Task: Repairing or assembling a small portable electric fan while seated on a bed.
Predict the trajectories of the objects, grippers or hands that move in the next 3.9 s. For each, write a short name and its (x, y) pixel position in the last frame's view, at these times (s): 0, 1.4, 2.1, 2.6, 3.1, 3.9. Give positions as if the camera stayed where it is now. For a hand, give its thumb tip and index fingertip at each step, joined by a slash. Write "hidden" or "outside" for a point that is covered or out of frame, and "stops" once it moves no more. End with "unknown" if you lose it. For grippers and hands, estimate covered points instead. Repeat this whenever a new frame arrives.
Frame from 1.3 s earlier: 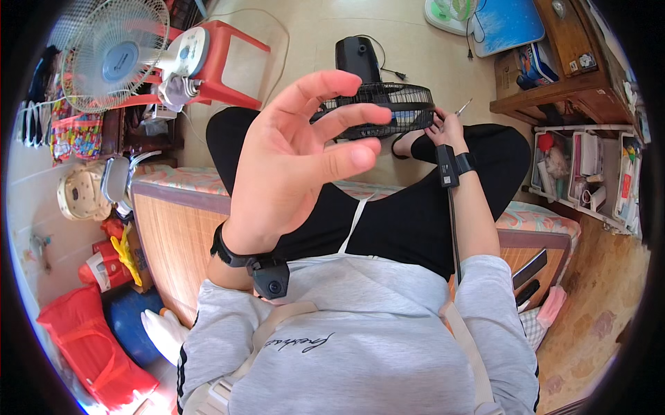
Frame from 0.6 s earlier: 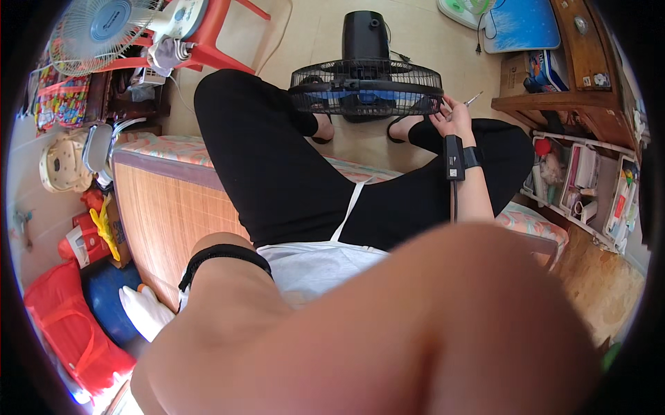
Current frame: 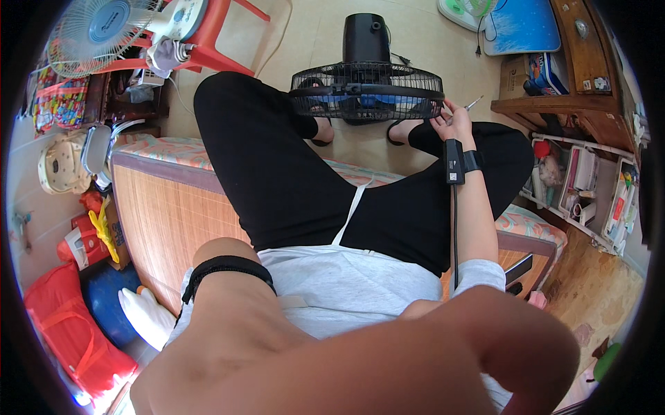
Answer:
black desk fan with blue blades: (367, 87) (365, 88) (365, 92) (351, 89) (355, 88) (357, 86)
clear-handled screwdriver: (471, 106) (469, 106) (461, 107) (441, 96) (442, 96) (448, 95)
left hand: outside outside (254, 19)/(273, 27) (277, 71)/(291, 83) (284, 69)/(293, 85) (288, 68)/(298, 85)
right hand: (450, 106)/(443, 97) (448, 106)/(441, 98) (440, 104)/(437, 104) (423, 98)/(422, 97) (428, 99)/(424, 97) (432, 98)/(426, 94)

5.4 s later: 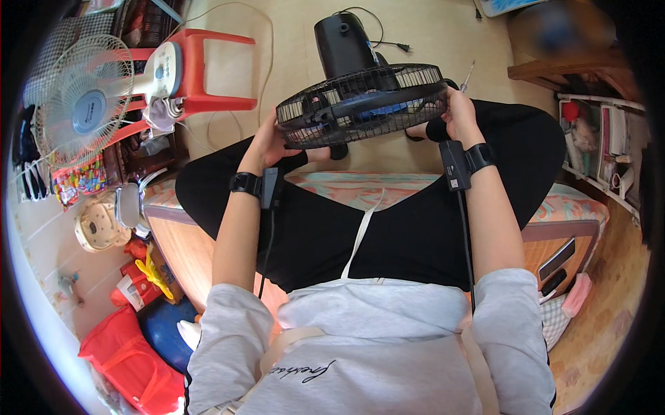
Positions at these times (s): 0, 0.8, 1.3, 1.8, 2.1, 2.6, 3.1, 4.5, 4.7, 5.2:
black desk fan with blue blades: (359, 98) (346, 81) (339, 79) (330, 66) (331, 59) (332, 53) (331, 49) (339, 53) stops
clear-handled screwdriver: (465, 82) (459, 77) (456, 82) (449, 70) (448, 60) (452, 60) (449, 56) (460, 55) stops
left hand: (278, 108)/(300, 116) (260, 113)/(278, 107) (251, 112)/(270, 105) (242, 101)/(258, 97) (241, 90)/(261, 87) (238, 77)/(258, 82) (238, 75)/(255, 79) (245, 83)/(263, 85) stops
right hand: (448, 85)/(441, 90) (439, 83)/(433, 85) (434, 93)/(426, 84) (427, 80)/(421, 77) (426, 69)/(420, 69) (433, 64)/(425, 63) (429, 61)/(422, 62) (442, 63)/(435, 61) stops

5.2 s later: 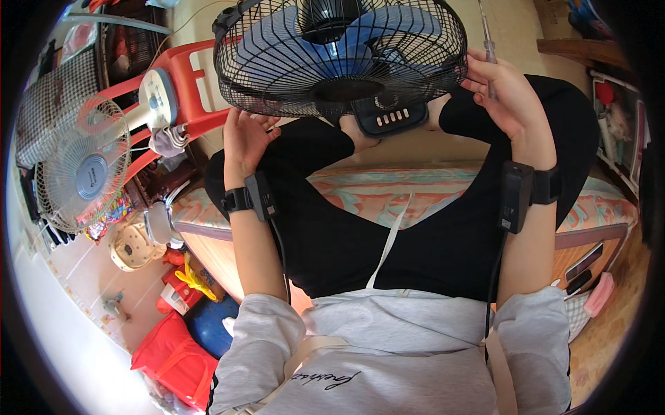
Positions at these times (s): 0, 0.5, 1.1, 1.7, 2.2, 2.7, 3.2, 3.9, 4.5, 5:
black desk fan with blue blades: (341, 57) (344, 56) (355, 66) (366, 80) (368, 85) (368, 84) (355, 59) (353, 49) (351, 48) (358, 55)
clear-handled screwdriver: (489, 48) (489, 47) (496, 70) (489, 83) (487, 84) (493, 80) (512, 68) stops
left hand: (239, 103)/(264, 100) (251, 95)/(272, 97) (262, 101)/(289, 111) (276, 100)/(297, 106) (275, 99)/(298, 105) (276, 98)/(300, 104) (252, 95)/(287, 89) (258, 95)/(282, 94) (259, 95)/(284, 93) (265, 101)/(287, 94)
right hand: (468, 58)/(458, 51) (469, 61)/(458, 53) (473, 86)/(461, 69) (470, 107)/(465, 84) (472, 119)/(465, 86) (474, 112)/(471, 83) (479, 79)/(470, 60) (480, 73)/(472, 51) (480, 74)/(471, 50) (484, 75)/(474, 58)

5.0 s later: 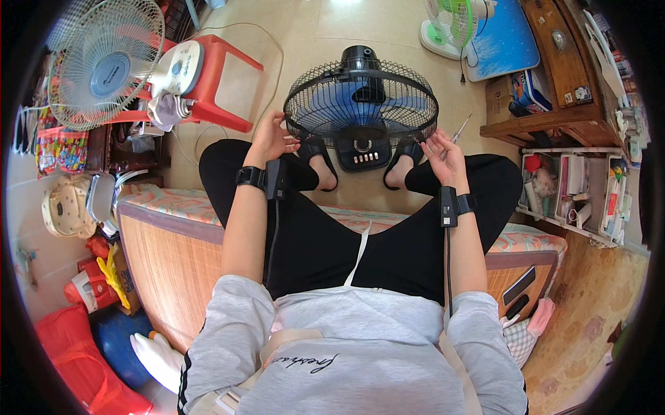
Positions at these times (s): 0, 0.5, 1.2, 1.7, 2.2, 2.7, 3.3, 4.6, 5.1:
black desk fan with blue blades: (361, 103) (364, 130) (367, 141) (366, 144) (365, 144) (358, 147) (358, 145) stops
clear-handled screwdriver: (459, 131) (452, 150) (454, 150) (434, 155) (398, 170) (395, 166) (386, 158) (381, 151) (392, 155)
left hand: (282, 109)/(295, 115) (285, 120)/(301, 135) (296, 119)/(314, 137) (302, 123)/(309, 138) (307, 123)/(312, 138) (335, 167)/(337, 149) (341, 161)/(341, 148) (350, 163)/(354, 145) (360, 161)/(362, 148)
right hand: (439, 135)/(434, 125) (434, 152)/(432, 150) (436, 156)/(429, 151) (429, 153)/(434, 157) (402, 178)/(408, 176) (403, 173)/(408, 170) (397, 161)/(400, 165) (391, 141)/(403, 153) (393, 135)/(397, 147)

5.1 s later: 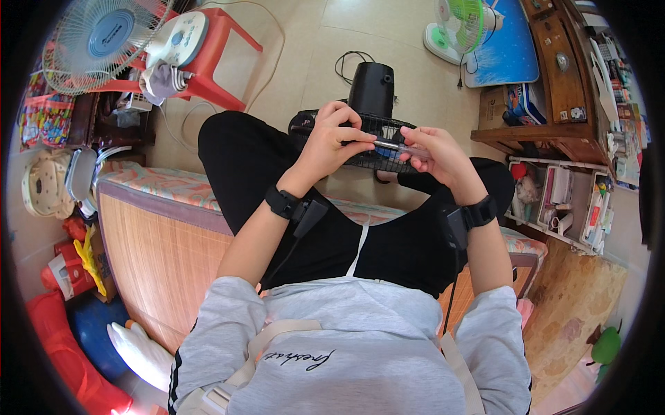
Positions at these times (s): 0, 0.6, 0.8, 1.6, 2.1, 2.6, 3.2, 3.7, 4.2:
left hand: (368, 150)/(372, 138) (353, 150)/(355, 124) (350, 151)/(347, 133) stops
right hand: (404, 129)/(405, 141) (432, 166)/(428, 151) (429, 167)/(424, 155) (436, 144)/(432, 131) (427, 141)/(423, 163) (424, 153)/(426, 144) (418, 147)/(416, 155) (413, 150)/(418, 153) (413, 160)/(426, 146)

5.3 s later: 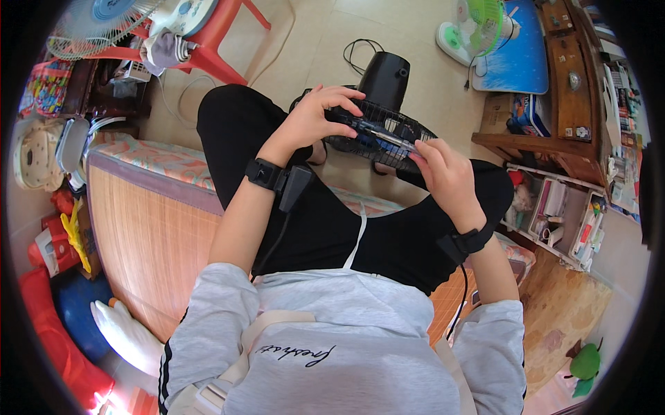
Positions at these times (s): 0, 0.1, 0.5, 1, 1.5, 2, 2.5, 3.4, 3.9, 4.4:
black desk fan with blue blades: (375, 122) (376, 120) (374, 120) (374, 122) (376, 123) (378, 103) (376, 67) (364, 64) (368, 63) (361, 64)
clear-handled screwdriver: (400, 143) (398, 144) (395, 149) (398, 147) (395, 155) (468, 140) (456, 111) (434, 97) stops
left hand: (353, 137)/(355, 120) (353, 134)/(354, 119) (352, 135)/(353, 122) (349, 153)/(359, 94) (347, 161)/(368, 101) (330, 119)/(345, 67) (319, 62)/(311, 23) (274, 56)/(274, 23) (285, 27)/(285, 18) (268, 31)/(282, 29)
right hand: (417, 158)/(421, 146) (411, 159)/(417, 151) (412, 146)/(411, 168) (412, 160)/(418, 149) (409, 159)/(407, 177) (446, 156)/(452, 137) (434, 116)/(442, 104) (419, 96)/(421, 94) (419, 102)/(424, 97) (423, 99)/(423, 101)

